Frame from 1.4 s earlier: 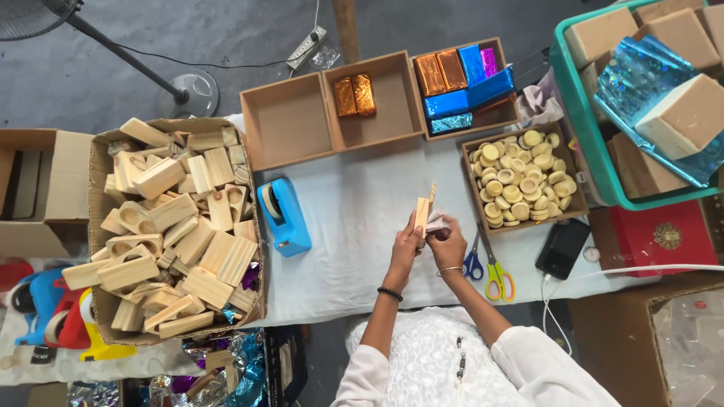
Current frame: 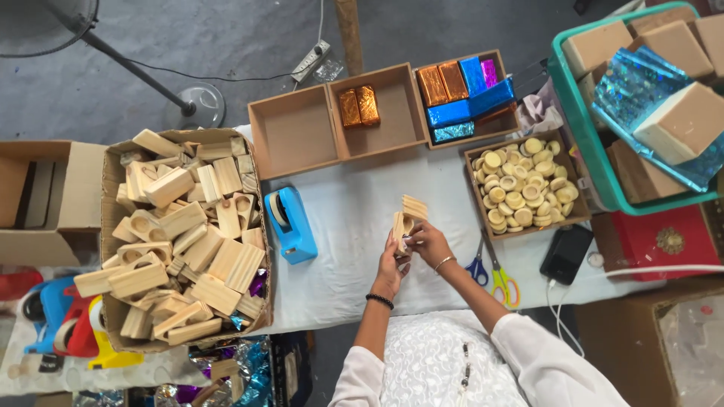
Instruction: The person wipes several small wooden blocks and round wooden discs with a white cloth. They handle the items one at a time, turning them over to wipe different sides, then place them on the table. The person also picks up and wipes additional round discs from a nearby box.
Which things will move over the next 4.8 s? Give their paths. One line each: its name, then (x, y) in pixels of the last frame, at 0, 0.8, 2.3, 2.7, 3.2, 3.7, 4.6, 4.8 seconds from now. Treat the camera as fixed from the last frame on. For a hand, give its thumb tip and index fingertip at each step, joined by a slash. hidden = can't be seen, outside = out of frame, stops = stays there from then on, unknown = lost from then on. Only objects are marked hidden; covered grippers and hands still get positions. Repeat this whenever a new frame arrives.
small wooden box with swivel lid and two round recesses: (403, 227) (400, 229) (382, 231) (380, 248) (391, 256) (387, 265) (393, 269) (396, 277)
small white cloth: (409, 240) (401, 238) (426, 245) (439, 234) (419, 222) (416, 226) (401, 226) (398, 230)
left hand: (396, 240)/(396, 228) (390, 242)/(396, 232) (378, 243)/(386, 231) (383, 265)/(393, 248) (387, 255)/(397, 255) (387, 258)/(392, 261) (389, 254)/(404, 256) (397, 262)/(406, 265)
right hand: (408, 243)/(407, 237) (410, 246)/(399, 236) (444, 230)/(441, 232) (450, 218)/(437, 213) (444, 230)/(439, 232) (414, 236)/(437, 211) (398, 261)/(397, 246) (399, 251)/(397, 222)

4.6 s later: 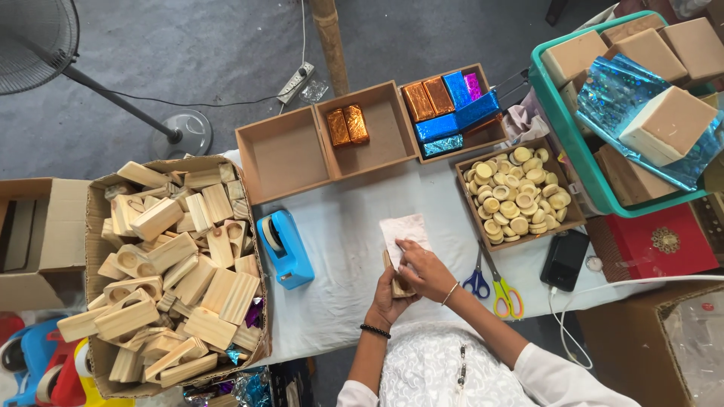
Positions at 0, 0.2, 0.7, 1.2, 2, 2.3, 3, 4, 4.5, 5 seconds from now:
small wooden box with swivel lid and two round recesses: (397, 278) (401, 286) (380, 298) (401, 311) (413, 302) (407, 289) (426, 282) (403, 282) (399, 284) (383, 266)
small white cloth: (404, 235) (401, 238) (407, 272) (410, 285) (433, 237) (428, 276) (468, 222) (402, 264) (399, 261) (398, 274)
left hand: (392, 264)/(407, 265) (401, 271)/(411, 274) (385, 288)/(397, 307) (396, 304)/(417, 325) (411, 306)/(437, 318) (408, 290)/(430, 298) (428, 292)/(436, 295) (386, 268)/(412, 285) (389, 266)/(408, 284) (378, 262)/(382, 252)
right hand: (403, 269)/(401, 255) (403, 260)/(399, 231) (411, 285)/(378, 246) (400, 277)/(387, 274) (433, 245)/(447, 210) (427, 263)/(400, 241) (467, 215)/(462, 211) (406, 279)/(405, 274) (401, 277)/(405, 275) (391, 261)/(390, 263)

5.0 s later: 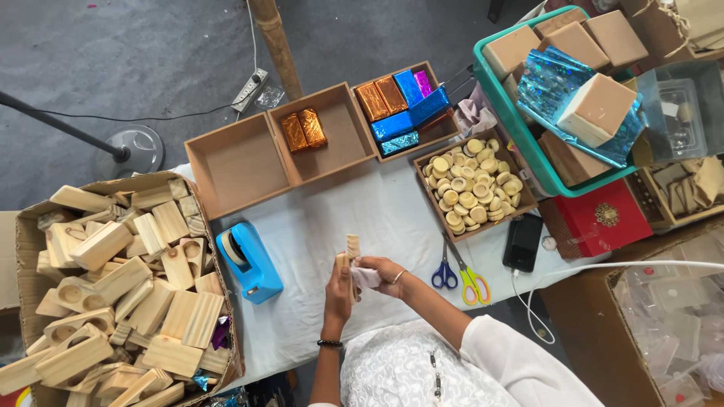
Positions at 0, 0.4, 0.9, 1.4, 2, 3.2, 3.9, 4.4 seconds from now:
small wooden box with swivel lid and two round recesses: (350, 269) (346, 265) (339, 251) (355, 265) (384, 286) (380, 315) (381, 276) (366, 294)
small white cloth: (365, 276) (349, 267) (370, 281) (376, 207) hidden hidden (400, 264) (419, 248)
left hand: (344, 266)/(349, 255) (328, 256)/(354, 255) (328, 259)/(336, 249) (335, 250)/(357, 247) (374, 253)/(390, 256) (381, 293)/(387, 286) (395, 285)/(348, 250) (381, 309)/(346, 273)
right hand: (358, 264)/(357, 266) (350, 275)/(349, 269) (365, 273)/(361, 275) (386, 222)/(375, 202) (368, 227)/(373, 239) (383, 260)/(393, 262) (387, 248)/(376, 241) (420, 233)/(407, 231)

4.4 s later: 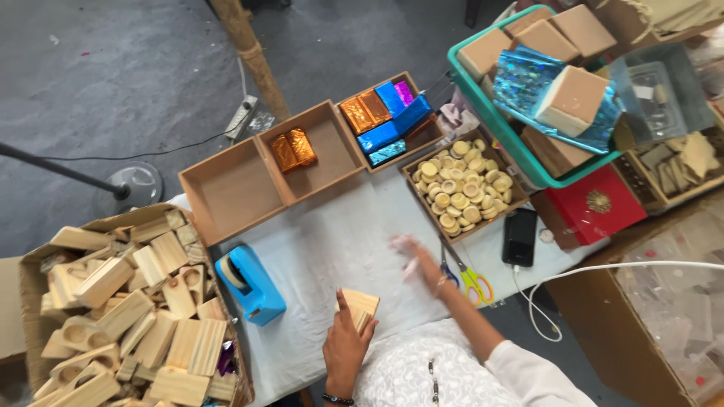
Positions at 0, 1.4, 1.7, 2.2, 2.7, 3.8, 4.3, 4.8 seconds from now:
small wooden box with swivel lid and two round recesses: (359, 309) (365, 292) (372, 297) (382, 293) (377, 281) (369, 257) (358, 271) (357, 267)
small white cloth: (406, 256) (364, 271) (369, 279) (383, 276) (409, 263) (342, 271) (351, 253) (354, 242)
left hand: (375, 322)/(335, 290) (369, 303)/(357, 277) (370, 308)/(368, 281) (377, 308)/(378, 280) (370, 295)/(355, 269) (353, 282)/(346, 276) (363, 286)/(345, 273) (362, 285)/(345, 272)
right hand: (405, 241)/(392, 241) (368, 263)/(352, 258) (370, 275)/(372, 273) (382, 268)/(393, 268) (405, 243)/(409, 254) (345, 278)/(343, 276) (353, 258)/(348, 256) (357, 253)/(351, 243)

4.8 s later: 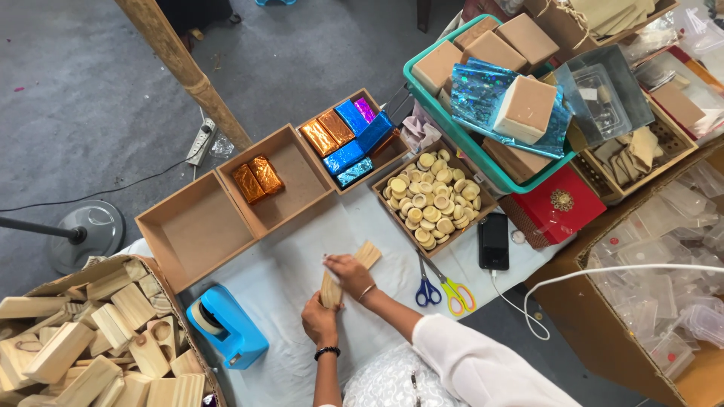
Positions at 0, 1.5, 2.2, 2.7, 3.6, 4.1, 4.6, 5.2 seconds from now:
small wooden box with swivel lid and two round recesses: (335, 285) (340, 265) (340, 279) (342, 273) (339, 266) (341, 263) (347, 262) (348, 276)
small white cloth: (329, 260) (361, 264) (338, 269) (343, 270) hidden hidden (343, 279) (341, 275)
left hand: (342, 303)/(323, 291) (326, 286)/(347, 284) (360, 294)/(337, 288) (349, 291)/(338, 282) (336, 288)/(334, 282) (330, 288)/(330, 280) (334, 284)/(330, 271) (344, 286)/(341, 282)
right hand: (334, 271)/(327, 262) (366, 271)/(360, 264) (347, 278)/(347, 277) (342, 269)/(345, 272) (347, 282)/(348, 281) (343, 282)/(345, 283) (345, 287)/(348, 281) (337, 265)/(339, 256)

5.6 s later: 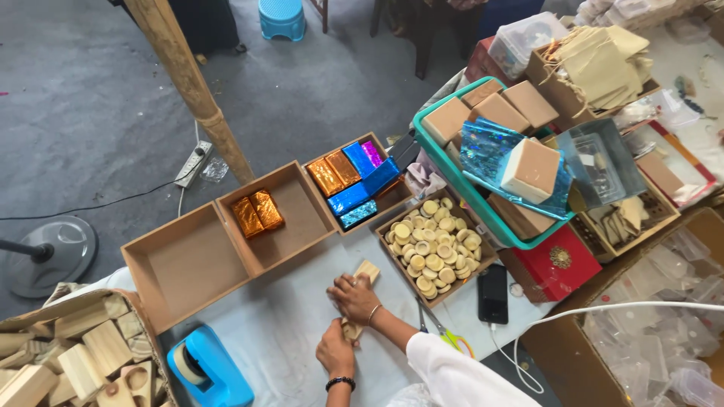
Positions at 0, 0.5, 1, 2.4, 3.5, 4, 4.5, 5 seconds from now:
small wooden box with swivel lid and two round recesses: (352, 322) (354, 324) (345, 332) (338, 329) (349, 318) (354, 328) (354, 330) (353, 323)
small white cloth: (341, 318) (340, 314) (356, 307) (349, 316) (383, 314) (353, 317) stops
left hand: (347, 332)/(341, 319) (355, 335)/(345, 324) (349, 345)/(327, 316) (331, 341)/(329, 332) (330, 331)/(325, 327) (348, 341)/(339, 327) (342, 346)/(337, 329) (339, 336)/(336, 329)
right hand: (336, 301)/(331, 289) (334, 311)/(340, 300) (347, 303)/(353, 304) (361, 324)/(343, 305) (385, 321)/(392, 291) (351, 316)/(358, 301) (361, 329)/(356, 324) (353, 320)/(355, 318)

